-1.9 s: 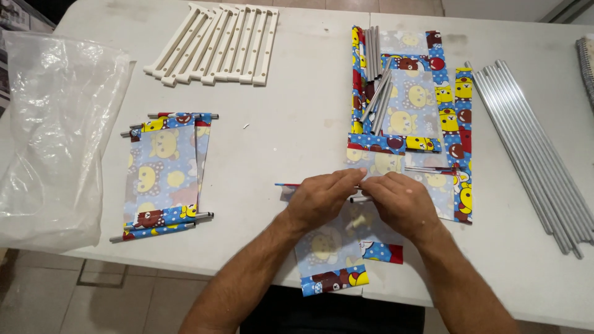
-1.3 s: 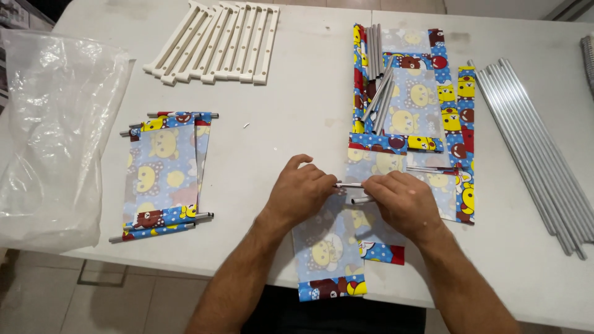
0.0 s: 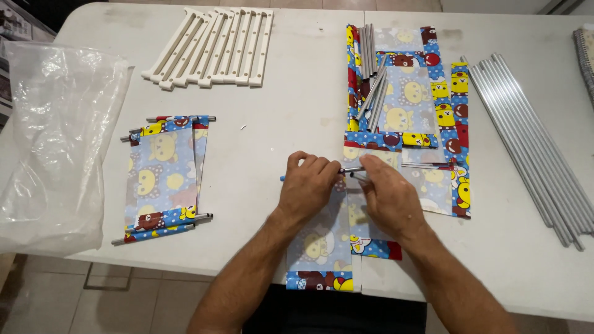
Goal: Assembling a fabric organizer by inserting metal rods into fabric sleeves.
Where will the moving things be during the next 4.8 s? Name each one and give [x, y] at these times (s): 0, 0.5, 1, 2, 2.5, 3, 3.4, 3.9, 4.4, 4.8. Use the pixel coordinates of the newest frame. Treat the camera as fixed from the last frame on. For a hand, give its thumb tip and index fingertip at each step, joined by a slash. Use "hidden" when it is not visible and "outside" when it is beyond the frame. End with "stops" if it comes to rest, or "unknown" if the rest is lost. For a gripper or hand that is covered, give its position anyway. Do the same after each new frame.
cartoon-print fabric panel: [319, 234] [316, 224] [318, 216] [318, 211] [318, 209] [311, 209] [312, 209] [311, 208] [315, 208] [317, 212]
short metal rod: [329, 173] [324, 171] [324, 187] stops
short metal rod: [376, 184] [399, 166] [393, 183] [375, 267] [370, 266] [364, 266] [364, 274] [364, 278] [388, 260] [392, 263]
left hand: [339, 172]/[335, 170] [336, 163]/[336, 151] [340, 274]/[342, 268] [333, 268]/[329, 251] [328, 265]/[326, 246] [326, 263]/[329, 257] [329, 265]/[329, 258] [327, 265]/[329, 256] [343, 268]/[337, 261] [348, 271]/[336, 265]
right hand: [363, 178]/[360, 159] [380, 168]/[388, 153] [390, 190]/[384, 175] [368, 276]/[364, 261] [363, 274]/[358, 258] [364, 277]/[360, 256] [364, 283]/[358, 263] [362, 286]/[355, 267] [369, 268]/[361, 267] [366, 269]/[362, 266]

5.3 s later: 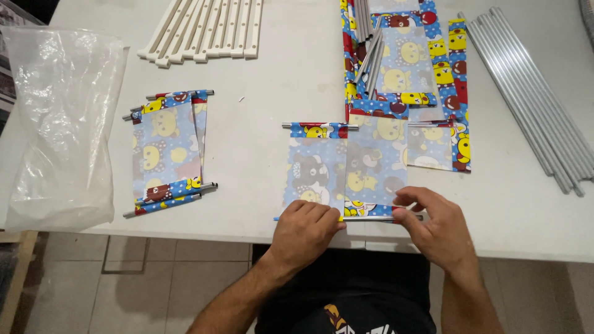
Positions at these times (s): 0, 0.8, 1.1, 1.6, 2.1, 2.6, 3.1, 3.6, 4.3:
cartoon-print fabric panel: [316, 173] [331, 186] [326, 187] [174, 156] stops
cartoon-print fabric panel with red corner: [376, 165] [384, 171] [384, 175] [380, 163] [379, 163] [380, 169] [380, 169] [378, 170] [376, 174]
short metal rod: [320, 127] [328, 129] [322, 133] [172, 96] [169, 110] stops
short metal rod: [381, 218] [328, 238] [326, 235] [190, 207] [182, 209] stops
short metal rod: hidden hidden hidden hidden [373, 51] [381, 50] [383, 45] [445, 110] [437, 102]
short metal rod: hidden hidden hidden hidden hidden [382, 54] [381, 49] [464, 105] [429, 105]
left hand: [347, 222]/[335, 219] [311, 134]/[316, 128] [298, 137]/[299, 135] [153, 108]/[158, 100] [346, 101]/[350, 85] [370, 67]/[368, 61] [364, 66]/[356, 69] [398, 123]/[398, 112] [372, 114]/[376, 114]
right hand: [389, 216]/[391, 194] [397, 205]/[411, 181] [401, 201]/[413, 182] [383, 212]/[392, 187] [403, 119]/[409, 102] [405, 110]/[410, 112] [409, 110]/[412, 111] [438, 97]/[429, 95] [426, 108]/[425, 98]

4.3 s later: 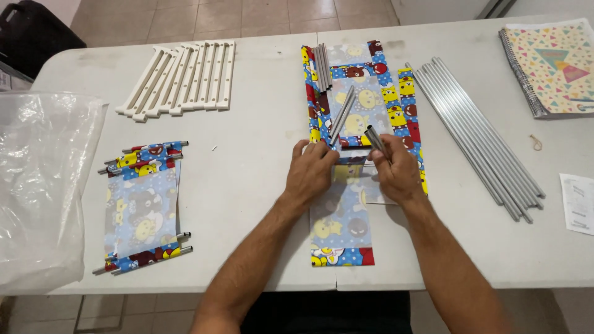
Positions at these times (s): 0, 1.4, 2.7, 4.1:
cartoon-print fabric panel with red corner: [341, 213] [309, 240] [306, 244] [311, 229]
short metal rod: [381, 148] [343, 168] [343, 173] [341, 162]
short metal rod: [378, 150] [373, 176] [366, 180] [382, 168]
left hand: [331, 158]/[335, 159] [306, 166]/[314, 175] [302, 165]/[311, 176] [321, 173]/[316, 166]
right hand: [375, 153]/[374, 144] [356, 168]/[353, 168] [348, 173]/[351, 174] [365, 160]/[368, 150]

